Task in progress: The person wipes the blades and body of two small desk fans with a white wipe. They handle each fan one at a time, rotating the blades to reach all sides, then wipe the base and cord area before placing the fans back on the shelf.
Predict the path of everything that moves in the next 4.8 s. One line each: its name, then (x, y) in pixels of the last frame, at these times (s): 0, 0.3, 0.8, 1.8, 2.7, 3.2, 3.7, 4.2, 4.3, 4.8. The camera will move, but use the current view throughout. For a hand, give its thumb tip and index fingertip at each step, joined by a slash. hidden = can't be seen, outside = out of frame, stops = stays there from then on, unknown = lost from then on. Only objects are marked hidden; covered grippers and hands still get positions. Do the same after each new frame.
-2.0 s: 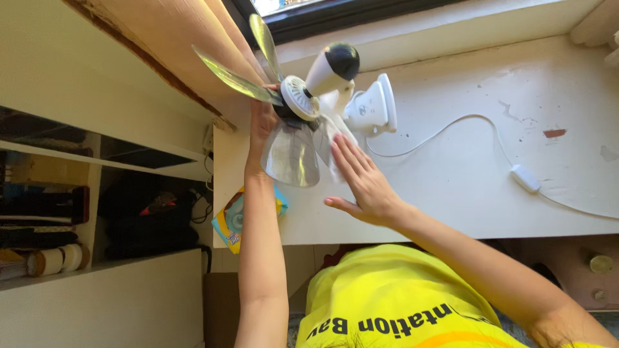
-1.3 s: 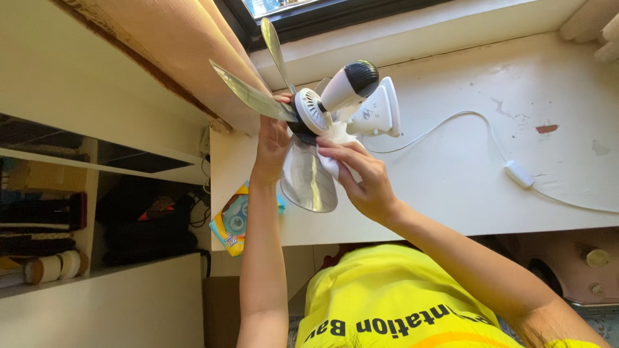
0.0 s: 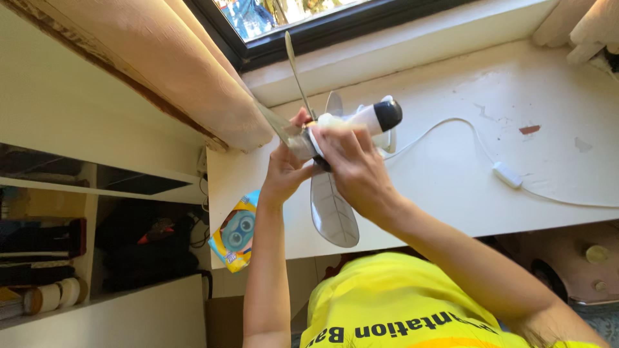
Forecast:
small white desk fan with cord: (353, 126) (368, 132) (366, 129) (341, 114) (337, 145) (334, 143) (338, 143) (337, 139) (339, 150) (338, 136)
white wipe: (329, 122) (310, 123) (311, 124) (296, 119) (384, 65) (324, 104) (338, 108) (321, 79) (318, 122) (339, 97)
left hand: (322, 167)/(303, 114) (326, 170)/(318, 126) (327, 171)/(293, 107) (318, 154)/(304, 106) (304, 129)/(301, 98) (301, 135)/(297, 93) (306, 136)/(302, 90) (305, 131)/(296, 91) (311, 132)/(303, 84) (307, 125)/(304, 79)
right hand: (332, 161)/(314, 129) (324, 145)/(316, 129) (327, 152)/(308, 121) (309, 146)/(298, 125) (373, 64)/(366, 53) (328, 118)/(320, 113) (341, 117)/(334, 113) (328, 103)/(321, 95) (326, 129)/(317, 122) (346, 97)/(343, 91)

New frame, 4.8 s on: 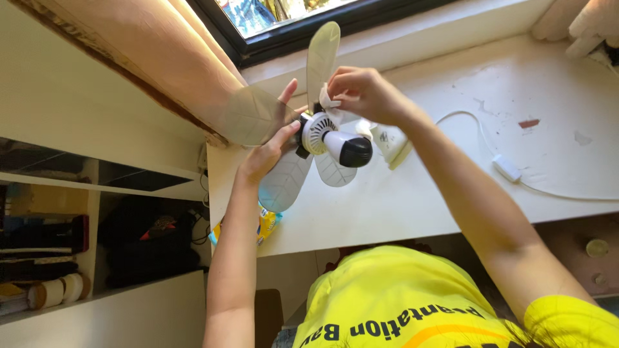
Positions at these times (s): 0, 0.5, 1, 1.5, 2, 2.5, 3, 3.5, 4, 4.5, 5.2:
small white desk fan with cord: (327, 138) (330, 129) (339, 133) (344, 136) (354, 141) (355, 138) (344, 126) (349, 113) (350, 89) (364, 66) (360, 58)
white wipe: (329, 100) (355, 96) (342, 95) (350, 102) (380, 81) (399, 57) (369, 83) (368, 125) (363, 90) (374, 110) (372, 107)
left hand: (296, 127)/(293, 83) (295, 137)/(292, 87) (313, 143)/(313, 103) (314, 146)/(313, 105) (328, 160)/(322, 120) (327, 153)/(320, 113) (317, 136)/(308, 102) (326, 107)/(328, 85) (332, 68)/(335, 54) (352, 19)/(348, 20) (343, 31)/(338, 6)
right hand: (336, 100)/(332, 94) (357, 98)/(359, 93) (348, 99)/(350, 92) (355, 110)/(351, 104) (371, 86)/(371, 80) (391, 68)/(396, 62) (384, 90)/(379, 71) (381, 138)/(367, 133) (381, 105)/(381, 95) (367, 131)/(373, 108) (367, 130)/(365, 91)

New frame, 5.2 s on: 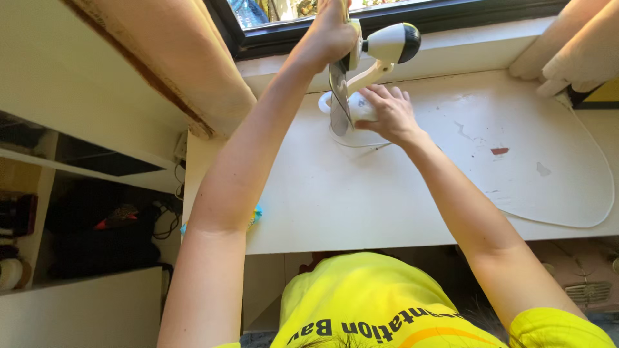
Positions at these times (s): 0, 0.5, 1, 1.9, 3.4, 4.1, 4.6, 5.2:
small white desk fan with cord: (360, 56) (370, 73) (369, 77) (361, 86) (353, 112) (360, 104) (369, 100) (309, 124)
white wipe: (364, 106) (371, 113) (380, 114) (437, 42) (418, 68) (425, 164) (411, 162) (506, 177)
left hand: (347, 26)/(347, 0) (378, 58)/(346, 22) (326, 119)/(329, 87) (352, 138)/(338, 107) (352, 133)/(347, 114) (387, 142)/(336, 141) (404, 105)/(375, 100) (350, 131)/(347, 127)
right hand: (356, 128)/(360, 89) (364, 134)/(370, 99) (378, 130)/(384, 100) (372, 102)/(389, 72) (367, 122)/(377, 67) (428, 150)/(425, 145) (415, 161)/(415, 158) (513, 157)/(515, 153)

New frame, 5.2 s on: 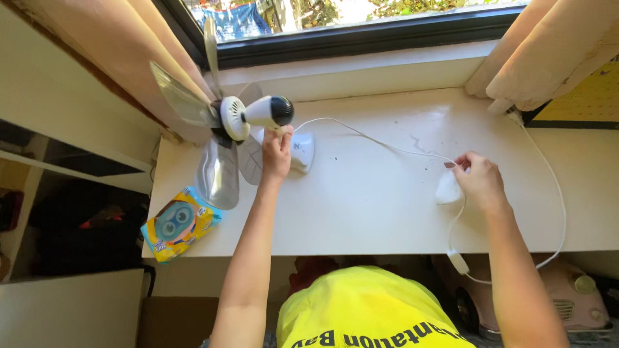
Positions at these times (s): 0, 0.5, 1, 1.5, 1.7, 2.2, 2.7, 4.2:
small white desk fan with cord: (247, 118) (243, 116) (243, 109) (249, 111) (244, 116) (230, 115) (244, 120) (236, 109)
white wipe: (448, 188) (363, 102) (283, 134) (326, 144) (375, 132) (394, 102) (419, 96) (385, 110)
left hand: (291, 129)/(289, 125) (287, 131)/(273, 119) (283, 147)/(262, 130) (288, 140)/(291, 121) (313, 136)/(314, 121) (366, 102)/(380, 81) (386, 76)/(401, 63) outside
right hand: (454, 168)/(458, 165) (353, 104)/(361, 91) (291, 134)/(290, 123) (330, 136)/(334, 136) (371, 125)/(372, 126) (402, 100)/(402, 97) (424, 87)/(423, 85) (395, 96)/(407, 95)

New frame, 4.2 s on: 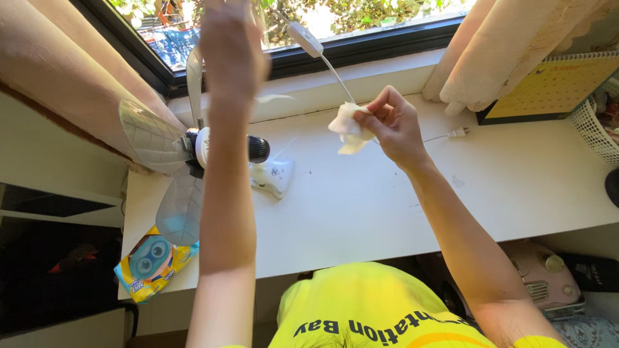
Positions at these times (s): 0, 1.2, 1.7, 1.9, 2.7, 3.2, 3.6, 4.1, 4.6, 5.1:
small white desk fan with cord: (200, 150) (234, 171) (196, 172) (180, 173) (73, 177) (134, 155) (157, 153) (204, 136) (197, 142) (220, 150)
white wipe: (350, 128) (350, 194) (369, 180) (358, 195) (308, 188) stops
right hand: (357, 113)/(368, 111) (359, 191)/(368, 187) (379, 173)/(376, 171) (368, 180)/(369, 170) (150, 110)/(154, 118) (263, 324)/(260, 312) (314, 257)/(305, 249) (304, 200)/(318, 197) (281, 259)/(291, 257) (304, 140)/(309, 144)

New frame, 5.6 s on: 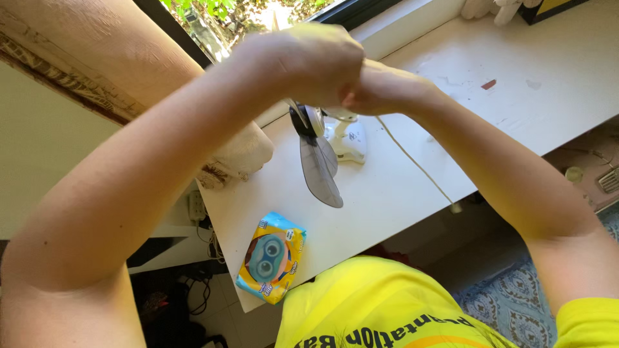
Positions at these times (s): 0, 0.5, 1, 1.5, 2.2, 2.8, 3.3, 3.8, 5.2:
small white desk fan with cord: (321, 124) (317, 119) (314, 122) (319, 115) (322, 120) (323, 113) (309, 115) (333, 130) (333, 143)
left hand: (329, 98)/(333, 93) (330, 153)/(346, 136) (327, 147)/(338, 143) (338, 142)/(345, 139) (344, 180)/(352, 172) (368, 171)/(374, 155) (365, 116)/(365, 108) (324, 121)/(340, 105) (322, 143)/(368, 95)
right hand: (328, 108)/(332, 97) (402, 98)/(413, 120) (389, 269)/(400, 281) (481, 121)/(479, 112) (352, 118)/(352, 111) (364, 142)/(370, 127) (352, 139)/(351, 131) (369, 134)/(370, 125) (378, 138)/(369, 145)

